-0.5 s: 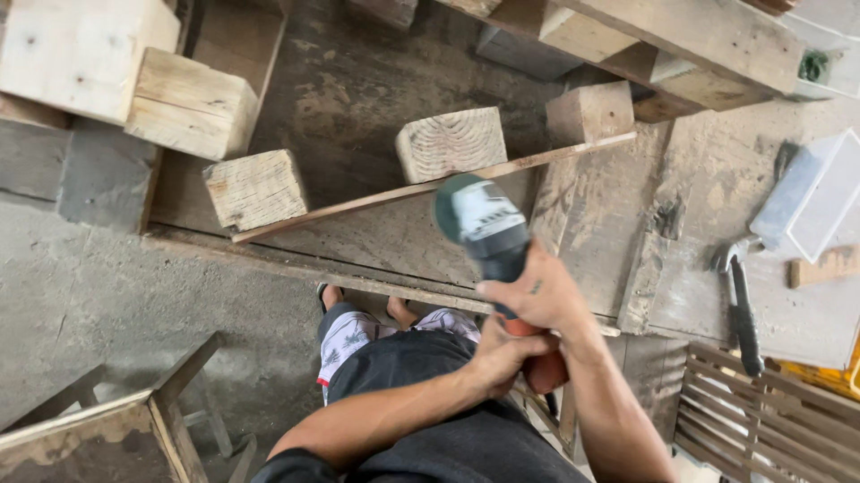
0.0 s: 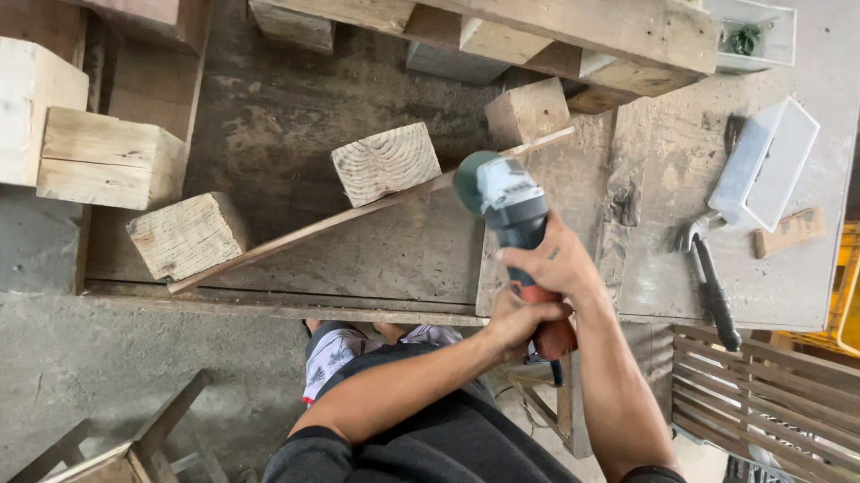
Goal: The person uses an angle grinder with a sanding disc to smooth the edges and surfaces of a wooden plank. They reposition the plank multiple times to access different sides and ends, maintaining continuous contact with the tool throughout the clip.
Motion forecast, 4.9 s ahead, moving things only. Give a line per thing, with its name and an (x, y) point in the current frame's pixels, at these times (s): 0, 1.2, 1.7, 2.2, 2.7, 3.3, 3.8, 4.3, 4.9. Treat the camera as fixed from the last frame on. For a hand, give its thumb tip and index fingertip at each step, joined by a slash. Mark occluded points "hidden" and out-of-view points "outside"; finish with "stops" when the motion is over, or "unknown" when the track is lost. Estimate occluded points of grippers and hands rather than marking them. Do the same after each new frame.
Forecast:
grey and orange angle grinder: (524, 239) (546, 224) (485, 255) (472, 254) (484, 252) (459, 261) (450, 265) (450, 269) (441, 274)
left hand: (564, 308)/(562, 291) (579, 291)/(577, 269) (513, 326)/(510, 294) (501, 328)/(498, 300) (505, 329)/(505, 297) (491, 333)/(489, 304) (481, 342)/(482, 311) (478, 348)/(480, 319) (470, 353)/(468, 315)
right hand: (505, 254)/(529, 219) (531, 234)/(556, 206) (467, 275)/(496, 232) (453, 271)/(485, 234) (461, 267)/(496, 224) (438, 276)/(469, 238) (430, 282)/(462, 245) (427, 287)/(461, 249) (415, 295)/(451, 256)

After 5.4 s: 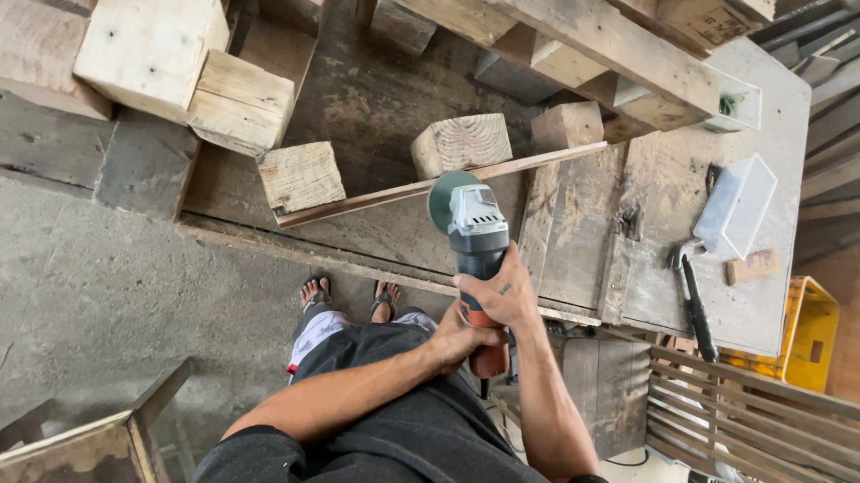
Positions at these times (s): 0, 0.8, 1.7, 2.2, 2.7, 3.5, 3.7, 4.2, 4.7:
grey and orange angle grinder: (481, 263) (505, 255) (505, 251) (512, 245) (514, 245) (523, 261) (531, 296) (539, 385) (569, 372)
left hand: (502, 334)/(496, 301) (521, 325)/(520, 301) (523, 321)/(521, 299) (531, 314)/(529, 291) (532, 313)/(531, 293) (524, 331)/(521, 302) (516, 366)/(509, 321) (440, 276)/(437, 236) (399, 214)/(400, 191)
right hand: (459, 275)/(489, 245) (485, 266)/(513, 235) (487, 263)/(513, 233) (496, 257)/(522, 228) (499, 256)/(528, 225) (505, 269)/(530, 246) (516, 304)/(528, 288) (531, 388)/(540, 371) (568, 376)/(569, 355)

